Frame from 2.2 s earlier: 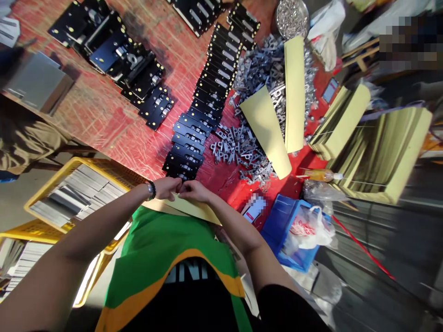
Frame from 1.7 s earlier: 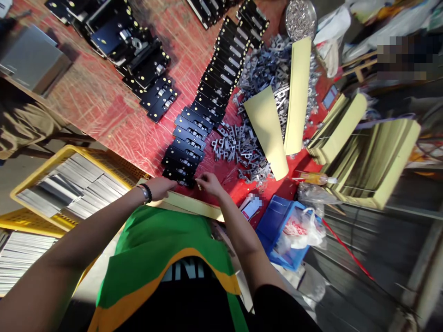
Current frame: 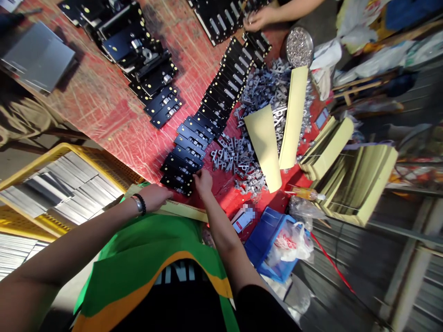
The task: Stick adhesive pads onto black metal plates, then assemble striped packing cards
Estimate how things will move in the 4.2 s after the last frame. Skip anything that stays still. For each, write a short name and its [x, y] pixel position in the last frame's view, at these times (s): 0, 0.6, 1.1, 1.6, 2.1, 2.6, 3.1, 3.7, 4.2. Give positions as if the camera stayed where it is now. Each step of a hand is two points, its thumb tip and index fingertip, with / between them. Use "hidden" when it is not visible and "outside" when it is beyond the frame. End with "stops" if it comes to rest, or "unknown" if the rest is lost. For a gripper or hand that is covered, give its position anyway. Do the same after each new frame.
long yellow adhesive pad strip: [173, 208] [170, 195] [177, 193] [178, 184] [176, 183] [171, 186] [174, 193] [176, 181] [172, 174]
left hand: [164, 202]/[168, 202] [170, 190]/[172, 188] [172, 183]/[172, 182] [172, 173]/[172, 173] [172, 175]/[171, 176] [170, 178]/[172, 178] [170, 191]/[173, 188] [176, 179]/[175, 181] [173, 167]/[170, 171]
right hand: [195, 175]/[196, 174] [189, 176]/[190, 176] [182, 187]/[182, 188] [197, 170]/[195, 172] [203, 162]/[202, 164] [203, 154]/[200, 153] [206, 147]/[206, 146] [189, 183]/[188, 180] [191, 167]/[190, 168]

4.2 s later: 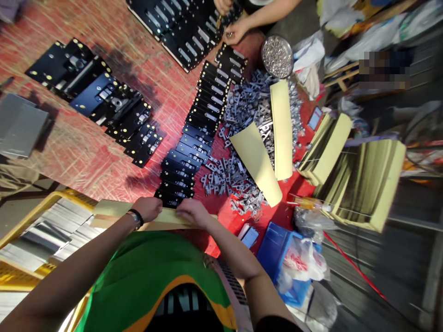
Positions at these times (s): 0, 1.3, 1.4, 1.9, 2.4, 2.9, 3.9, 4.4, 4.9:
long yellow adhesive pad strip: [159, 218] [158, 206] [158, 206] [159, 195] [156, 187] [158, 174] stops
left hand: [160, 208]/[159, 212] [166, 202]/[164, 206] [166, 201]/[164, 205] [166, 191]/[163, 195] [163, 181]/[162, 184] [158, 166]/[159, 169] [164, 165]/[164, 169] stops
right hand: [179, 206]/[178, 208] [200, 163]/[198, 161] [204, 161]/[202, 157] [209, 157]/[211, 155] [212, 154]/[215, 152] [194, 165]/[194, 165] [213, 149]/[212, 150] [211, 141]/[211, 142] [214, 135]/[212, 134]

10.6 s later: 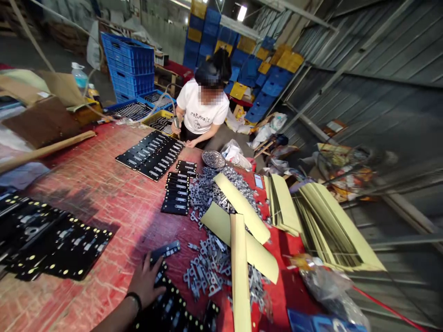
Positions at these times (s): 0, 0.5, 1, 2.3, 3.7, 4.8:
batch of black metal plates: [170, 302] [168, 320] [163, 314] [161, 309] outside outside
left hand: [162, 295]/[160, 259] [164, 279]/[163, 252] [145, 264]/[148, 259] [156, 297]/[146, 267] [139, 310]/[138, 275] outside/[164, 323]

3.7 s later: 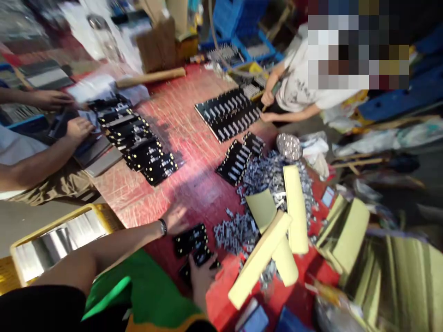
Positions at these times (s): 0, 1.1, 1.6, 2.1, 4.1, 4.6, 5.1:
batch of black metal plates: [194, 251] [198, 263] [195, 259] [191, 249] hidden hidden hidden
batch of black metal plates: [237, 160] [237, 160] [237, 160] [237, 160] [234, 152] [222, 173] [209, 198]
left hand: [185, 224]/[188, 203] [193, 281]/[194, 240] [197, 277]/[197, 240] [186, 266]/[184, 227] [238, 179]/[243, 166] unknown
right hand: [193, 255]/[218, 256] [203, 274]/[217, 264] unknown

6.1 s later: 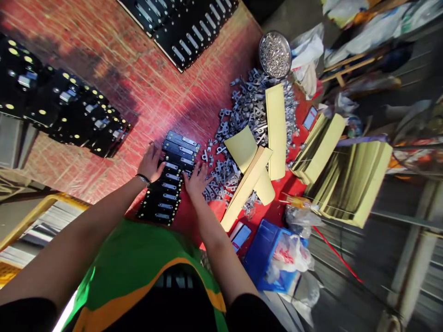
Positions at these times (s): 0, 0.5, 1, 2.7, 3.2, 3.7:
batch of black metal plates: [168, 182] [169, 179] [169, 180] [162, 199] stops
left hand: [168, 164]/[160, 146] [168, 161]/[161, 142] [160, 155]/[160, 139] [153, 149]/[155, 141] [158, 168]/[160, 159] unknown
right hand: [186, 172]/[199, 163] [201, 176]/[207, 169] [191, 175]/[192, 170] [192, 160]/[191, 160] [191, 187]/[189, 179] [185, 175]/[185, 177]

